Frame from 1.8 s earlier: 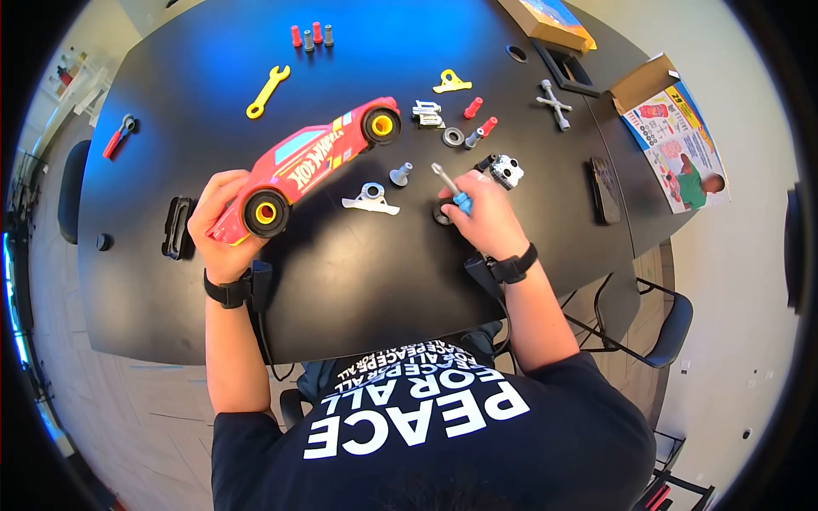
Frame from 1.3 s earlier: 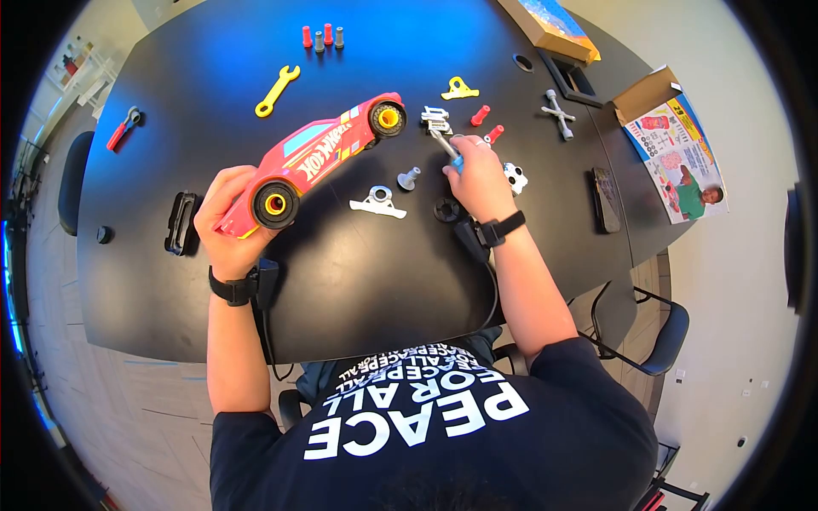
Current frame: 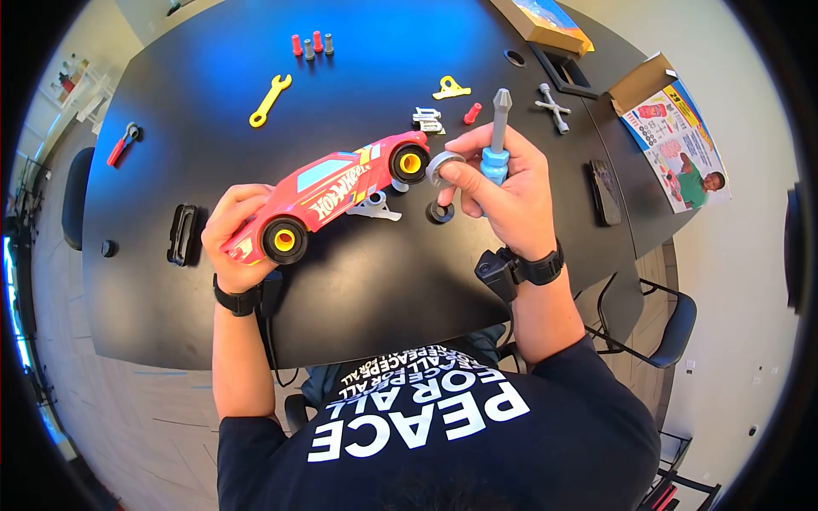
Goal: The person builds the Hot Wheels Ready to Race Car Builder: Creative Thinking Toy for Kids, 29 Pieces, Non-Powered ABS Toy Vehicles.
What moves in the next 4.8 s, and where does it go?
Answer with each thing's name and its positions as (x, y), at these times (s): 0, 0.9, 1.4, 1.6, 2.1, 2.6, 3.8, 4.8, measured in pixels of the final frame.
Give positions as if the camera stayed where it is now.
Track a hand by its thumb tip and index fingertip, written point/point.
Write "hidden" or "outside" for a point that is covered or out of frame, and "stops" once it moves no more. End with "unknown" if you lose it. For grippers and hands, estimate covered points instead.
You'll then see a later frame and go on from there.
red Hot Wheels toy car: (330, 192) (334, 199) (336, 197) (338, 198) (342, 207) (287, 164) (311, 180) (317, 187)
blue-handled toy screwdriver: (495, 153) (456, 157) (463, 165) (454, 176) (459, 186) (503, 180) (449, 167) (447, 142)
gray wheel rim: (446, 169) (417, 174) (421, 173) (420, 173) (424, 188) (358, 124) (389, 149) (396, 160)
small gray screw: (472, 142) (472, 142) (472, 142) (472, 142) (472, 142) (472, 142) (472, 142) (441, 154)
left hand: (293, 232)/(270, 192) (300, 238)/(278, 195) (300, 237)/(280, 195) (301, 238)/(279, 195) (299, 242)/(283, 196) (262, 224)/(241, 183) (283, 230)/(258, 187) (286, 232)/(263, 188)
right hand: (444, 167)/(448, 143) (426, 169)/(430, 152) (423, 171)/(439, 147) (412, 191)/(429, 157) (404, 213)/(435, 168) (486, 185)/(484, 172) (444, 176)/(465, 139) (455, 146)/(451, 142)

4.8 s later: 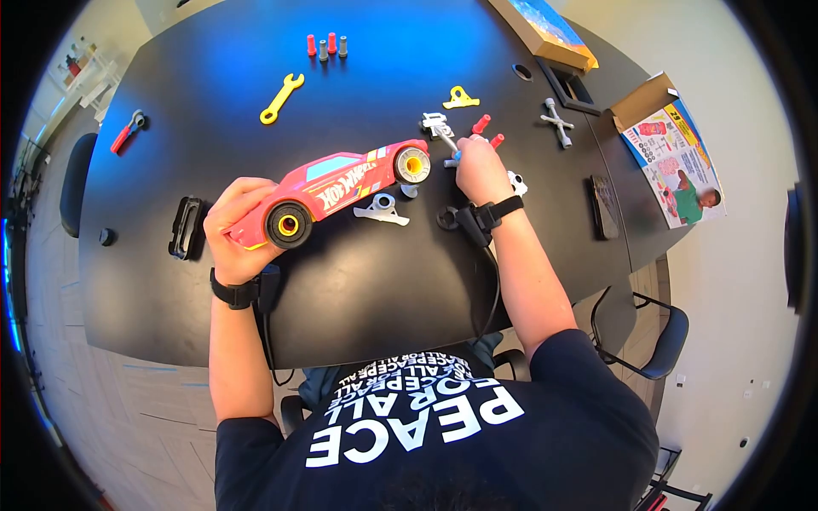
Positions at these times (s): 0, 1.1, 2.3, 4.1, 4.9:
blue-handled toy screwdriver: (455, 151) (465, 169) (461, 170) (446, 186) (474, 193)
gray wheel rim: (412, 165) (402, 152) (404, 156) hidden (399, 144)
small gray screw: (451, 162) (409, 154) (409, 159) (413, 166) (401, 145)
left hand: (298, 230)/(277, 185) (307, 223)/(288, 185) (306, 221)/(298, 189) unknown
right hand: (463, 155)/(459, 151) (449, 181)/(458, 146) (470, 177)/(469, 155) (443, 191)/(457, 168) (453, 204)/(463, 187)

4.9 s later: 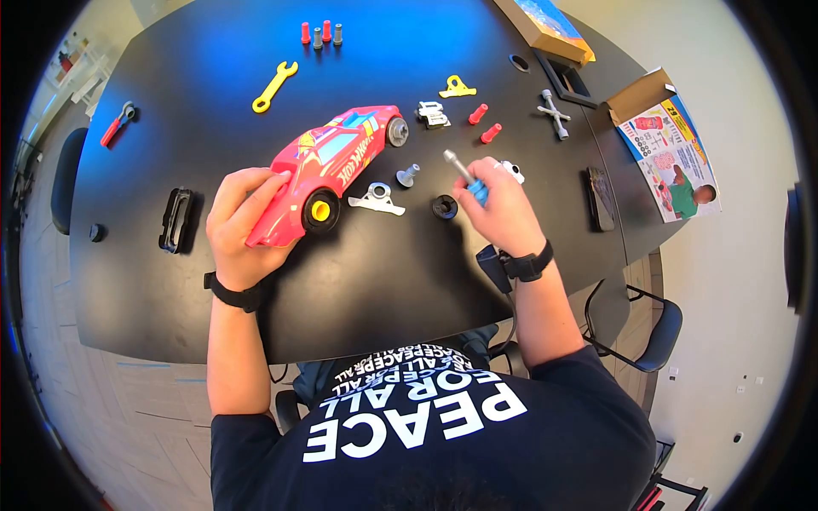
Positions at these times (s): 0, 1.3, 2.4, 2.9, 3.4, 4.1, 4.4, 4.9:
red Hot Wheels toy car: (326, 166) (339, 173) (333, 175) (275, 133) (290, 135) (333, 158) (308, 151) (308, 151)
blue-handled toy screwdriver: (472, 183) (445, 224) (361, 205) (465, 188) (478, 186) (388, 208) (409, 217) (396, 206)
gray wheel rim: (397, 130) (413, 137) (417, 146) (340, 66) (358, 73) (408, 114) (373, 97) (366, 112)
small gray screw: (401, 130) (417, 138) (420, 147) (343, 65) (360, 71) (413, 115) (377, 98) (371, 113)
black wheel rim: (445, 207) (397, 235) (324, 215) (254, 172) (269, 178) (329, 215) (318, 193) (325, 196)
small black screw: hidden (479, 171) (479, 171) (479, 171) (479, 171) (334, 220) (325, 195) (329, 199)
left hand: (298, 209)/(282, 170) (327, 232)/(287, 171) (327, 228)/(293, 177) (281, 193)/(232, 157) (297, 200)/(244, 159) (308, 204)/(280, 173) (295, 195)/(268, 164) (289, 195)/(277, 166)
right hand: (451, 193)/(461, 176) (405, 259)/(390, 207) (331, 238)/(329, 196) (431, 184)/(443, 185) (468, 185)/(476, 158) (347, 218)/(329, 199) (388, 222)/(383, 193) (411, 215)/(388, 186)

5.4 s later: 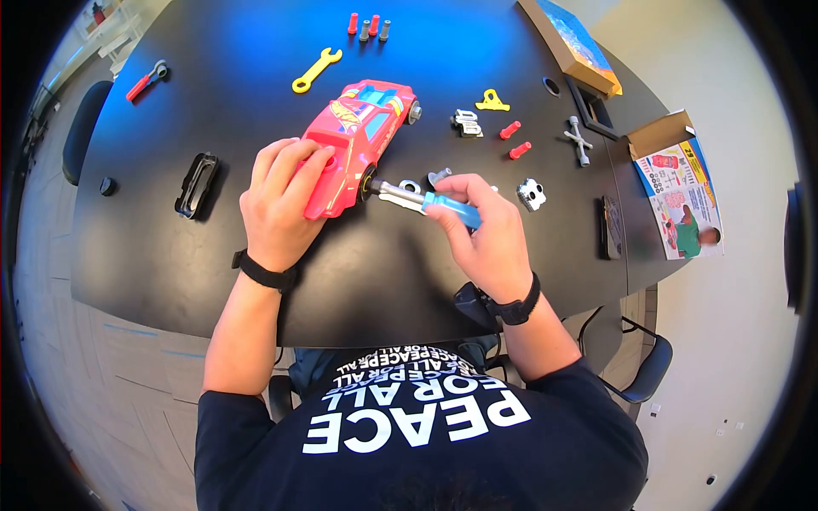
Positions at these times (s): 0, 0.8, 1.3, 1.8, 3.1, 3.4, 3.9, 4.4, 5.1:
red Hot Wheels toy car: (357, 138) (359, 139) (364, 144) hidden (360, 130) (370, 122) (396, 197) (405, 232) (402, 234)
blue-handled toy screwdriver: (431, 203) (428, 210) (427, 215) (425, 217) (428, 205) (441, 216) (543, 203) (519, 242) (509, 246)
gray wheel rim: (414, 111) (416, 114) (422, 120) hidden (417, 61) (424, 52) (454, 253) (448, 288) (445, 291)
small gray screw: (417, 112) (419, 116) (424, 122) hidden (416, 57) (422, 48) (453, 256) (446, 291) (443, 294)
black wheel rim: (368, 183) (371, 186) (374, 189) hidden (297, 117) (297, 116) (335, 241) (348, 257) (344, 257)
small black screw: (374, 185) (374, 187) (378, 192) (378, 193) (298, 113) (299, 110) (331, 192) (359, 258) (357, 256)
silver bracket with ring hole: (406, 194) (406, 194) (406, 194) (406, 194) (406, 194) (410, 216) (506, 225) (488, 254) (483, 251)
right hand: (430, 215)/(444, 177) (422, 223)/(435, 172) (425, 212)/(435, 175) (419, 230)/(428, 187) (412, 213)/(425, 199) (424, 225)/(430, 218) (516, 200)/(514, 181) (490, 237)/(493, 223) (482, 235)/(488, 225)

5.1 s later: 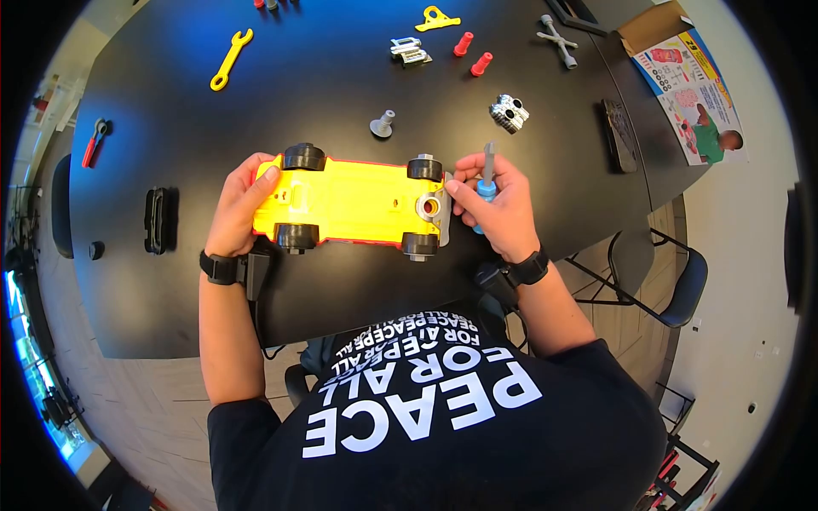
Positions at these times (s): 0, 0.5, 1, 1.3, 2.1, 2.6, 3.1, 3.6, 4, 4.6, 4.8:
red Hot Wheels toy car: (354, 202) (343, 223) (333, 230) (335, 222) (334, 219) stops
blue-handled toy screwdriver: (487, 185) (489, 140) (431, 120) (496, 211) (484, 234) (446, 230) (445, 230) (439, 227) (437, 231) (450, 234) (452, 231)
gray wheel rim: (419, 254) (401, 290) (394, 293) (398, 284) (403, 274) (403, 271) stops
small gray screw: (418, 258) (398, 293) (393, 297) (397, 287) (402, 278) (400, 276) stops
black wheel rim: (297, 247) (278, 259) (282, 260) (286, 255) (294, 250) stops
small black screw: (295, 250) (277, 263) (281, 264) (286, 259) (294, 253) stops
silver bracket with ring hole: (436, 208) (427, 244) (413, 257) (413, 245) (413, 245) (402, 251) stops
gray wide-head bolt: (382, 124) (382, 124) (418, 180) (446, 228) (423, 228) (408, 236) (408, 234) (407, 234) (407, 233) (410, 230) (411, 227)
right hand: (450, 180)/(455, 164) (450, 146)/(450, 119) (407, 129)/(399, 116) (455, 215)/(444, 206) (497, 241)/(476, 211) (482, 239)/(463, 234) (459, 245)/(459, 203) (455, 242)/(457, 187) (451, 253)/(454, 189) (455, 241)/(462, 198) (460, 250)/(468, 223)

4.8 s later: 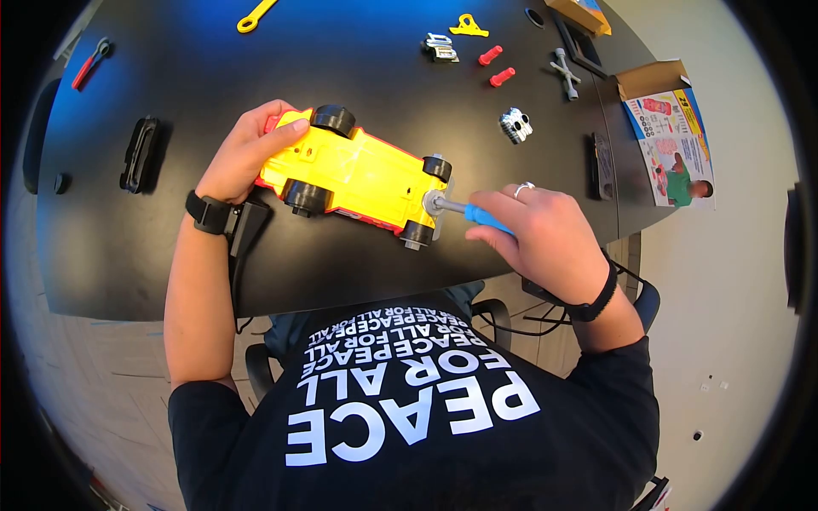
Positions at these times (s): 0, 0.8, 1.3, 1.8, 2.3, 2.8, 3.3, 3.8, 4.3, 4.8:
red Hot Wheels toy car: (357, 174) (379, 124) (386, 143) (378, 147) (376, 148) (384, 145) stops
blue-handled toy screwdriver: (473, 212) (540, 178) (548, 137) (501, 132) (460, 124) (514, 103) (530, 99) (387, 99) (455, 71) (489, 88)
gray wheel rim: (414, 243) (472, 127) (450, 183) stops
small gray screw: (413, 245) (477, 129) (453, 184) stops
black wheel rim: (303, 206) (352, 155) hidden hidden hidden hidden hidden hidden hidden hidden
small black screw: (300, 210) (352, 160) (347, 203) stops
chrome engine piece with two holes: (515, 124) (515, 124) (515, 124) (437, 111) (340, 140) stops
red screw: (501, 77) (501, 77) (501, 77) (501, 77) (501, 77) (501, 77) (503, 86) (346, 114) (342, 123) (342, 123)
left hand: (307, 117)/(309, 123) (322, 159)/(327, 107) (324, 163)/(343, 126) (288, 141)/(318, 105) (280, 139)/(310, 106) (298, 149)/(306, 132) (312, 158)/(312, 127) (313, 162)/(323, 115) stops
right hand: (477, 231)/(489, 207) (527, 176)/(539, 169) (515, 139)/(543, 114) (454, 136)/(461, 87) (418, 120)/(428, 76) (491, 102)/(495, 74) (496, 89)/(498, 69) (349, 118)/(332, 110) (417, 76)/(419, 56) (475, 88)/(483, 59)

